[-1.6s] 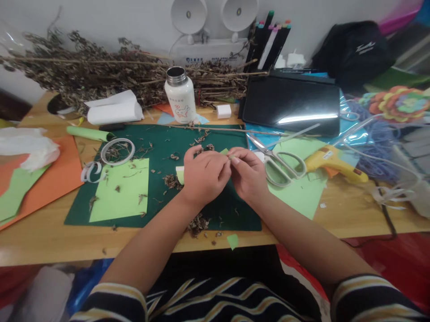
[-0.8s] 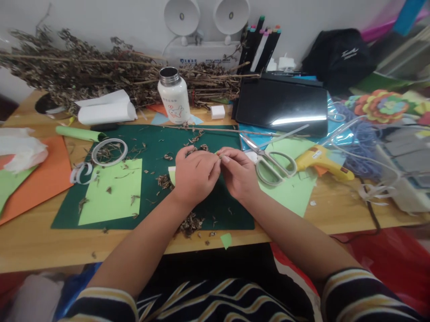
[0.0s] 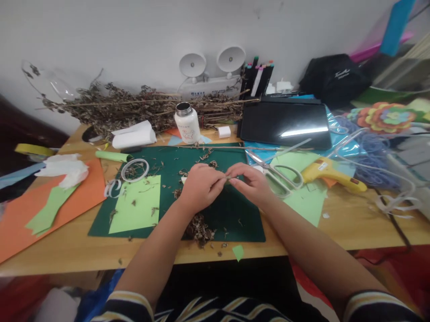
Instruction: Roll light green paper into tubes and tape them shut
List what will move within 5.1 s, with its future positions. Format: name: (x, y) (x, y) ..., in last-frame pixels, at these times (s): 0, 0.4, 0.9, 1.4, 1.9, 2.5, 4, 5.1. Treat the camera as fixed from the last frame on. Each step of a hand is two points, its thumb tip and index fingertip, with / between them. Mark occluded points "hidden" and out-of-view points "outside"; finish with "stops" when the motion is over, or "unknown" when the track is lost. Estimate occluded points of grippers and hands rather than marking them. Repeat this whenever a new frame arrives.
curled light green paper sheet: (184, 181) (180, 182) (197, 164) (212, 157) (213, 156) (210, 159) (180, 177) (187, 177)
white tape backing strip: hidden hidden (207, 165) (213, 156) (212, 155) (212, 158) hidden hidden
left hand: (225, 179)/(223, 185) (224, 178)/(223, 181) (225, 177)/(226, 175) (225, 174)/(228, 178) (226, 174)/(227, 178) (222, 173)/(223, 179) (222, 174)/(221, 177) (224, 176)/(230, 172)

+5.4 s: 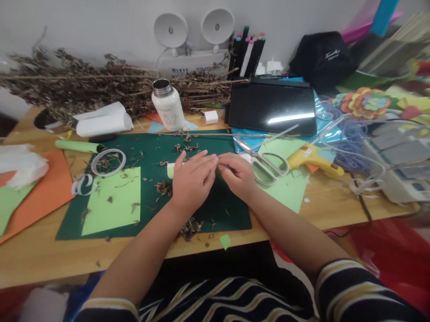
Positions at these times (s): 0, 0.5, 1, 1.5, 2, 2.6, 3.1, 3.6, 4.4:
curled light green paper sheet: (171, 170) (170, 169) (170, 170) (167, 175) (166, 176) (165, 176) (168, 172) (168, 173) (209, 165)
left hand: (212, 167)/(220, 161) (212, 166)/(218, 164) (211, 165)/(216, 165) (213, 165)/(217, 167) (212, 165)/(216, 166) (213, 169)/(215, 166) (210, 167)/(214, 163) (212, 168)/(215, 167) (198, 162)/(200, 165)
right hand: (220, 165)/(213, 169) (219, 166)/(214, 171) (217, 166)/(213, 173) (217, 168)/(215, 175) (216, 168)/(212, 175) (217, 168)/(213, 173) (220, 164)/(215, 169) (220, 168)/(214, 172) (225, 160)/(222, 165)

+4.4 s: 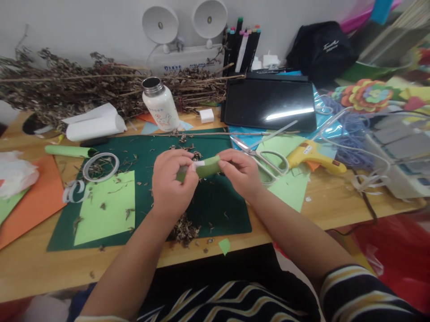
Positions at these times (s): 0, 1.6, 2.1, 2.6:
curled light green paper sheet: (204, 168) (213, 142) (213, 144) (212, 150)
white tape backing strip: (199, 164) (84, 149) (76, 147) outside
left hand: (191, 165)/(194, 169) (57, 153)/(64, 156) (60, 156)/(66, 157) outside
right hand: (220, 162)/(217, 167) (246, 137)/(245, 139) (245, 140)/(246, 141) (241, 144)/(243, 144)

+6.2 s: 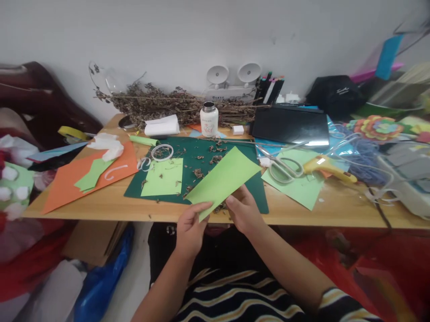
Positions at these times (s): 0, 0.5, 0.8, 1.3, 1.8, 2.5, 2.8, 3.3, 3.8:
curled light green paper sheet: (223, 181) (239, 189) (223, 193) (228, 224) (232, 219) (210, 190) (211, 183) (213, 177) (211, 179)
left hand: (206, 214)/(203, 207) (205, 203)/(209, 199) (191, 200)/(192, 200) (202, 207)/(203, 210) (202, 207)/(205, 211) (187, 207)/(195, 203) (184, 204)/(195, 199) (192, 202)/(201, 195) (190, 205)/(198, 202)
right hand: (223, 197)/(220, 182) (233, 205)/(223, 193) (274, 160)/(271, 147) (209, 194)/(199, 191) (210, 189)/(208, 186) (228, 156)/(227, 157) (232, 159)/(229, 162) (220, 187)/(218, 180) (205, 199)/(206, 201)

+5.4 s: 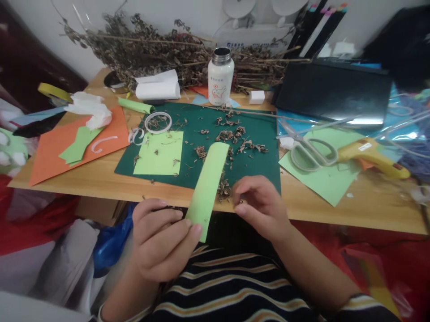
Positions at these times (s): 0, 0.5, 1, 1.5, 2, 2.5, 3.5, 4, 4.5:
curled light green paper sheet: hidden (222, 192) (232, 195) (239, 195) (254, 203) (252, 201) (274, 207) (253, 210) (272, 234)
right hand: (233, 206)/(239, 195) (224, 207)/(223, 214) (226, 210)/(227, 219) (227, 207)/(218, 218) (221, 217)/(210, 210) (224, 217)/(212, 213) (238, 219)/(224, 229) (233, 222)/(227, 229) (261, 273)/(249, 271)

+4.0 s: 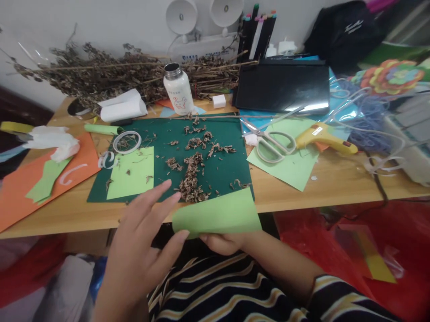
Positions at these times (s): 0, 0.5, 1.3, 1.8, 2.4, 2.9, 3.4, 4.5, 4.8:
curled light green paper sheet: (218, 215) (219, 240) (232, 231) (233, 251) (227, 228) (236, 224) (224, 206) (186, 187) (188, 179)
left hand: (182, 227)/(187, 195) (220, 206)/(228, 174) (191, 155)/(194, 153) (247, 224)/(259, 217) (239, 182)/(241, 181) (195, 153)/(195, 154) (182, 203)/(204, 215) (178, 219)/(186, 241) (180, 216)/(182, 229)
right hand: (198, 232)/(195, 240) (212, 281)/(212, 279) (214, 247)/(215, 252) unknown

